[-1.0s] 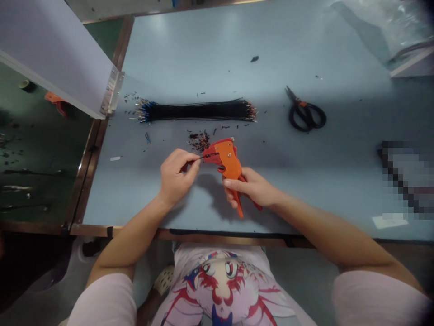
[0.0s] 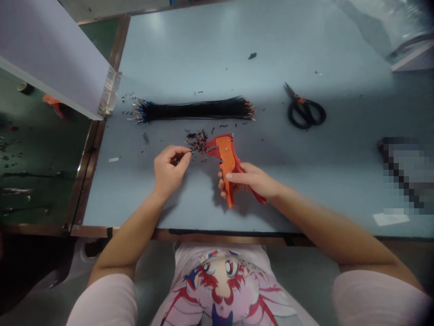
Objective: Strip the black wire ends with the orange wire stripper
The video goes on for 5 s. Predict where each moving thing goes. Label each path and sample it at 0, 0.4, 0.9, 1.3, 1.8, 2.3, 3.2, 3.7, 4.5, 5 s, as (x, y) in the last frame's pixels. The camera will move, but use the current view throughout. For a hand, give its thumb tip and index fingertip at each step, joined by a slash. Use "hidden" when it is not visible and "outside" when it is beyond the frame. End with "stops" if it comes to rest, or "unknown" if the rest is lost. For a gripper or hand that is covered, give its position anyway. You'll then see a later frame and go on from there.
orange wire stripper: (228, 163) (227, 166) (227, 167) (227, 168) (228, 168) (256, 141) (230, 158) (237, 155) (224, 168) (226, 165)
short black wire: (189, 152) (194, 157) (196, 158) (195, 159) (195, 161) (171, 146) (186, 152) (180, 153) (192, 167) (184, 164)
left hand: (190, 154)/(191, 154) (194, 158)/(197, 159) (196, 159)/(199, 161) (195, 160)/(197, 162) (194, 162)/(196, 165) (176, 151)/(177, 151) (187, 154)/(188, 154) (181, 156)/(183, 156) (188, 171)/(190, 176) (185, 167)/(185, 171)
right hand: (224, 177)/(221, 177) (222, 184)/(220, 182) (221, 184)/(220, 186) (220, 183)/(224, 190) (220, 180)/(230, 194) (243, 150)/(241, 162) (224, 177)/(215, 166) (233, 177)/(222, 168) (224, 189)/(219, 185) (222, 189)/(216, 179)

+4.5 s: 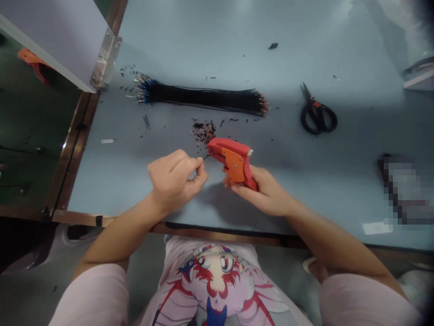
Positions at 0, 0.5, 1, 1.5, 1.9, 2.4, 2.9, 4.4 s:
orange wire stripper: (235, 166) (239, 163) (237, 166) (232, 173) (238, 167) (236, 167) (238, 168) (247, 160)
short black wire: (203, 160) (194, 156) (195, 161) (191, 155) (176, 144) (203, 150) (203, 152) (196, 147)
left hand: (198, 164)/(199, 170) (194, 160)/(194, 164) (196, 162)/(194, 169) (189, 153)/(188, 163) (182, 142)/(183, 148) (203, 151)/(203, 152) (204, 154)/(204, 156) (195, 146)/(195, 148)
right hand: (233, 187)/(228, 183) (233, 187)/(225, 176) (232, 189)/(228, 185) (228, 200)/(221, 193) (232, 194)/(222, 180) (234, 189)/(222, 183) (233, 186)/(227, 186) (251, 160)/(242, 177)

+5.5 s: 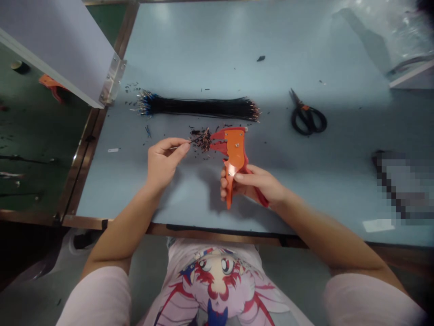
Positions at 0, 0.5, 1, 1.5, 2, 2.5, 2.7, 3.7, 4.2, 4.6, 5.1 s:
orange wire stripper: (235, 158) (234, 164) (234, 163) (233, 162) (236, 154) (233, 163) (233, 162) (231, 167) stops
short black wire: (188, 143) (200, 155) (197, 150) (197, 152) (206, 157) (203, 158) (203, 159) (198, 153) stops
left hand: (189, 145)/(188, 144) (202, 158)/(201, 157) (199, 153)/(200, 152) (197, 154)/(200, 153) (204, 159)/(209, 157) (204, 161)/(208, 156) (203, 161)/(207, 158) (197, 156)/(203, 154) (197, 158)/(203, 156) stops
right hand: (234, 177)/(225, 176) (234, 183)/(223, 182) (235, 183)/(225, 182) (232, 181)/(223, 178) (233, 169)/(226, 164) (229, 170)/(222, 167) (228, 172)/(221, 170) (228, 183)/(220, 183) (227, 184)/(221, 186) (227, 183)/(222, 187) (225, 187)/(225, 190)

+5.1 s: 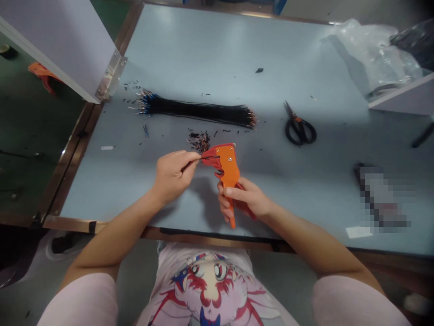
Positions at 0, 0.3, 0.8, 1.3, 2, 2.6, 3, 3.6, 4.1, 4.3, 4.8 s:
orange wire stripper: (230, 174) (231, 171) (235, 166) (230, 163) (228, 166) (236, 165) (232, 173) stops
short black wire: (198, 159) (199, 158) (195, 154) (184, 138) (194, 149) (197, 154) (215, 170) (216, 174) stops
left hand: (198, 160)/(201, 162) (197, 160)/(201, 161) (192, 156)/(196, 156) (183, 143)/(182, 141) (193, 149)/(193, 150) (197, 151)/(196, 153) (219, 172)/(220, 170) (219, 176)/(222, 174) stops
right hand: (224, 191)/(223, 194) (223, 185)/(231, 197) (234, 174)/(229, 184) (229, 176)/(221, 177) (224, 185)/(220, 179) (239, 176)/(226, 173) (239, 185)/(225, 184) (236, 183)/(226, 189) stops

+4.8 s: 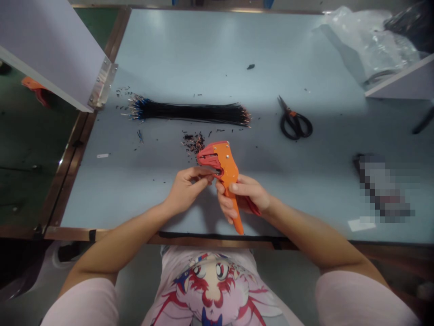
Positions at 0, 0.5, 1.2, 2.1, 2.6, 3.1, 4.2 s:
orange wire stripper: (229, 174) (229, 171) (231, 159) (228, 170) stops
short black wire: (210, 176) (212, 176) (199, 162) (208, 169) (209, 171) (211, 173) (206, 175)
left hand: (213, 178)/(215, 176) (213, 178)/(214, 176) (198, 164)/(201, 163) (209, 171)/(208, 172) (211, 174)/(212, 175) stops
right hand: (228, 186)/(222, 191) (225, 186)/(229, 193) (233, 163)/(224, 167) (232, 184)/(220, 181) (231, 181)/(222, 186) (231, 184)/(222, 188) (226, 180)/(224, 191)

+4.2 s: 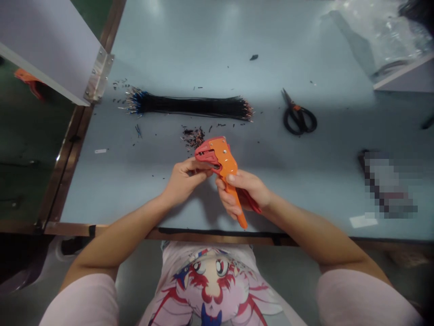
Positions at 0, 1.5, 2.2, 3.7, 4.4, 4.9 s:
orange wire stripper: (228, 169) (218, 128) (180, 155) (223, 162) stops
short black wire: (206, 171) (152, 128) (125, 117) (190, 152) stops
left hand: (211, 172)/(213, 169) (153, 130)/(155, 129) (127, 118)/(131, 121) (189, 154)/(192, 152) (189, 154)/(191, 152) (190, 154)/(193, 155)
right hand: (227, 176)/(225, 187) (215, 138)/(213, 136) (174, 165)/(173, 165) (218, 177)/(214, 178) stops

